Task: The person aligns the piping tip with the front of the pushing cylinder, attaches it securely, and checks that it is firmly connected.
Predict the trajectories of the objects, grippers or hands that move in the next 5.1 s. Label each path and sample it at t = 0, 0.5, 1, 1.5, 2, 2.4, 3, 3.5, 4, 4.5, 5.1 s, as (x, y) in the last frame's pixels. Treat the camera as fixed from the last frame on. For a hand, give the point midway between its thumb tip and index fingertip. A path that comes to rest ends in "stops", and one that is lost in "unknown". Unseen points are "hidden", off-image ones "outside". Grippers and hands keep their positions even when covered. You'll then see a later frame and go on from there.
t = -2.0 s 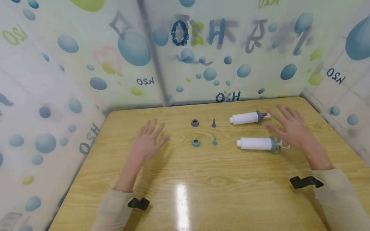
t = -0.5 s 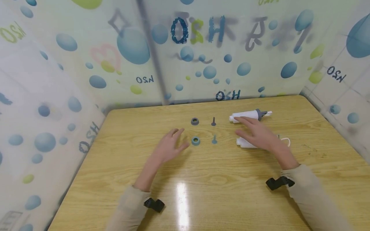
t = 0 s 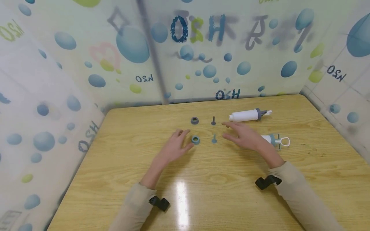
teal coupler ring: (196, 140) (196, 140) (195, 140) (195, 139) (198, 136) (201, 135) (205, 135) stops
teal piping tip: (214, 139) (214, 139) (214, 138) (215, 137) (219, 132) (220, 131) (216, 133) (214, 134) (211, 134) (205, 133) (202, 136)
left hand: (189, 137) (194, 138) (195, 140) (195, 140) (197, 136) (199, 137) (203, 136) stops
right hand: (220, 130) (211, 138) (210, 142) (211, 137) (215, 134) (216, 133) (215, 135) (211, 136) (209, 136) (209, 133) (207, 133)

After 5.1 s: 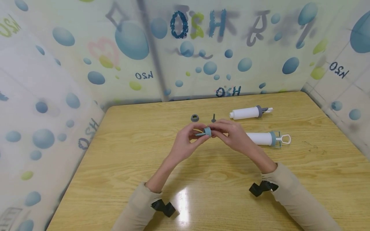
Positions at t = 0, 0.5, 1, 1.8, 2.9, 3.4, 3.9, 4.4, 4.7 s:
right hand: (207, 130) (207, 132) (208, 133) (209, 132) (237, 131) (249, 135) (252, 139) (252, 139) (251, 136)

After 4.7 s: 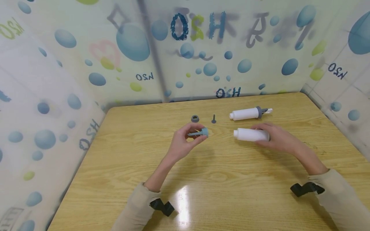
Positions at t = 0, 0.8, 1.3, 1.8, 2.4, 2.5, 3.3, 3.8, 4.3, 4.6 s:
white cylinder with teal cap: (254, 135) (241, 131) (234, 132) (231, 132) stops
right hand: (251, 136) (237, 133) (229, 134) (226, 134) stops

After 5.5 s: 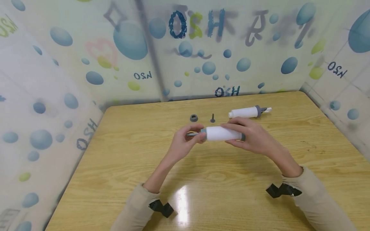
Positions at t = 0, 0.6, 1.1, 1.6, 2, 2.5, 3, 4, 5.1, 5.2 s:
teal coupler ring: (204, 132) (204, 134) (205, 135) (205, 143) (207, 147) stops
teal piping tip: (194, 134) (195, 135) (196, 136) (199, 145) (202, 148) (202, 147) (199, 149) stops
white cylinder with teal cap: (225, 133) (226, 136) (227, 136) (225, 142) (225, 147) stops
left hand: (201, 132) (203, 135) (204, 137) (205, 145) (207, 149) (206, 147) (197, 137) (187, 120) (194, 121) (194, 120)
right hand: (222, 136) (221, 137) (222, 138) (220, 143) (221, 148) (218, 145) (221, 130) (210, 118) (207, 121) (207, 120)

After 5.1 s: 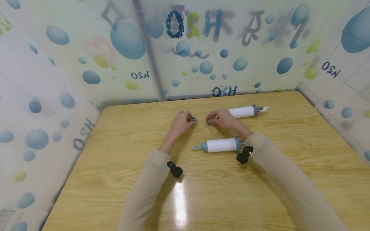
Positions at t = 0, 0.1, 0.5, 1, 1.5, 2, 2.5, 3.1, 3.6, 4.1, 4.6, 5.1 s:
gray coupler ring: (193, 119) (193, 119) (195, 117) (199, 120) (203, 124) (202, 123) (206, 124) (205, 126) (199, 125) stops
gray piping tip: (209, 121) (209, 121) (212, 118) (211, 120) (210, 124) (203, 124) (200, 127) (197, 127) (192, 127) stops
left hand: (191, 120) (192, 120) (195, 117) (198, 120) (201, 125) (200, 124) (203, 125) (203, 126) (197, 126) stops
right hand: (204, 120) (204, 120) (206, 119) (207, 122) (205, 125) (205, 124) (206, 123) (205, 123) (223, 112) (237, 112) (239, 115) (238, 116)

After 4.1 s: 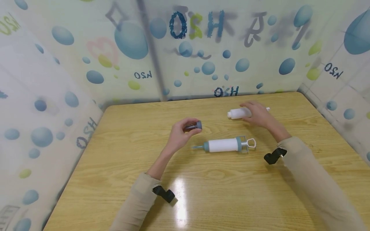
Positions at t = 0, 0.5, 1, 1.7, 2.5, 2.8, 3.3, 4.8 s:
white cylinder with gray cap: (243, 113) (244, 115) (244, 116) (230, 120) (223, 125) stops
right hand: (238, 113) (241, 115) (240, 117) (224, 123) (217, 128) stops

